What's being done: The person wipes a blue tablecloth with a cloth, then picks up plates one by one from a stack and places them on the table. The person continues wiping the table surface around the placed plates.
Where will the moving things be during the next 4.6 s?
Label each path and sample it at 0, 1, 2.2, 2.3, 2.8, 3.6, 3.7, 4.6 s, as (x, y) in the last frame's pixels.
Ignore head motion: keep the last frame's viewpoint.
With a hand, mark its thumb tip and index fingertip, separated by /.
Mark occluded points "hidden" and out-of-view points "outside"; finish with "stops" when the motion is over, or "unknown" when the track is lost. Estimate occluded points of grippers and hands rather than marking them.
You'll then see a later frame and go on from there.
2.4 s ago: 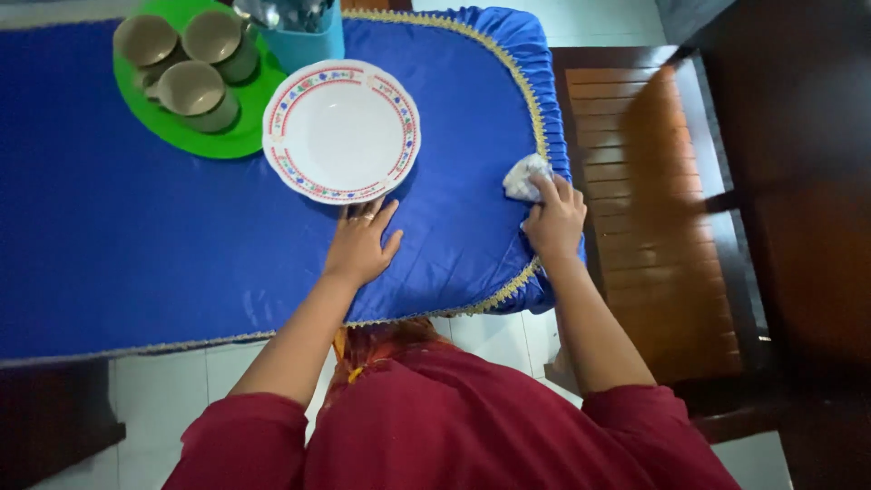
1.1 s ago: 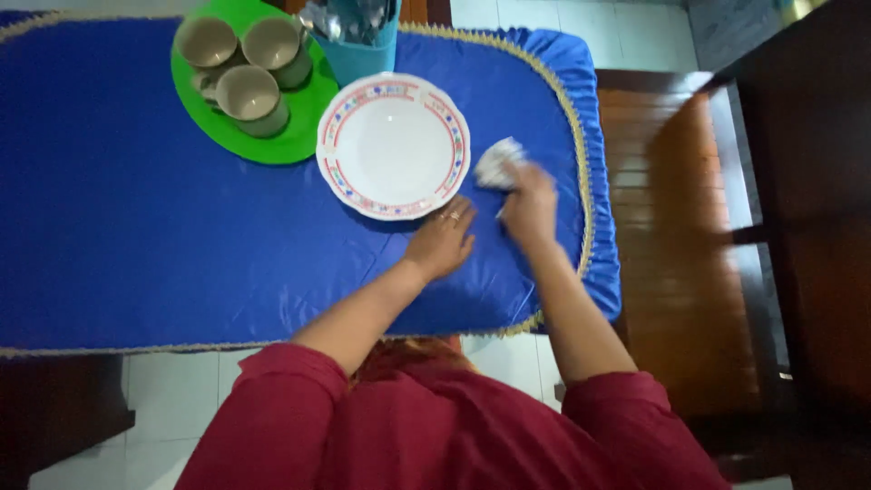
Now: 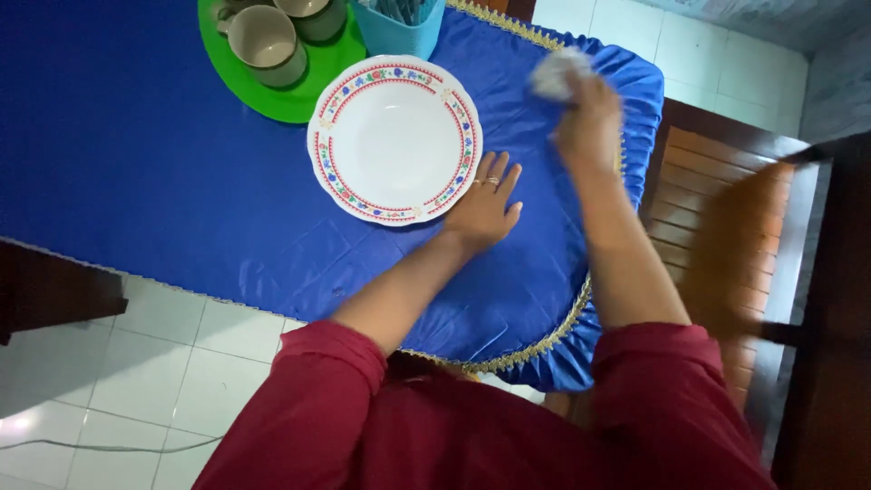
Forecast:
crumpled white cloth: (559, 75) (585, 38) (618, 117) (635, 115) (581, 95) (476, 63) (460, 60) (650, 74)
right hand: (583, 114)/(570, 76) (616, 77)/(587, 32) (629, 156)/(619, 120) (640, 149)/(635, 112) (601, 127)/(587, 96) (514, 94)/(486, 58) (486, 88)/(461, 67) (666, 110)/(659, 63)

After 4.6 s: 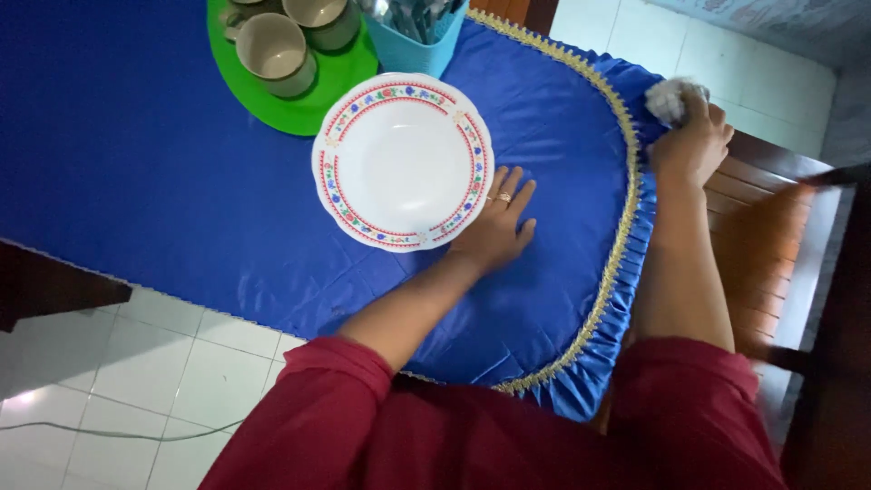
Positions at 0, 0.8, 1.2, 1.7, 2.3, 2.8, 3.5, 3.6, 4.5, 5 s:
crumpled white cloth: (672, 101) (563, 184) (633, 141) (594, 69) (525, 83) (589, 226) (563, 296) (569, 292) (455, 335) (517, 328)
left hand: (531, 220)/(531, 181) (529, 221)/(530, 183) (528, 227)/(528, 188) (519, 238)/(521, 197) (520, 238)/(509, 182) (519, 234)/(508, 180) (468, 280)/(467, 221) (466, 278)/(466, 223) (456, 263)/(464, 222) (456, 261)/(462, 220)
right hand: (687, 139)/(683, 90) (584, 215)/(562, 189) (637, 182)/(637, 143) (612, 104)/(602, 63) (549, 117)/(532, 76) (614, 254)/(595, 228) (572, 327)/(564, 302) (573, 327)/(575, 294) (467, 371)/(446, 346) (526, 370)/(515, 337)

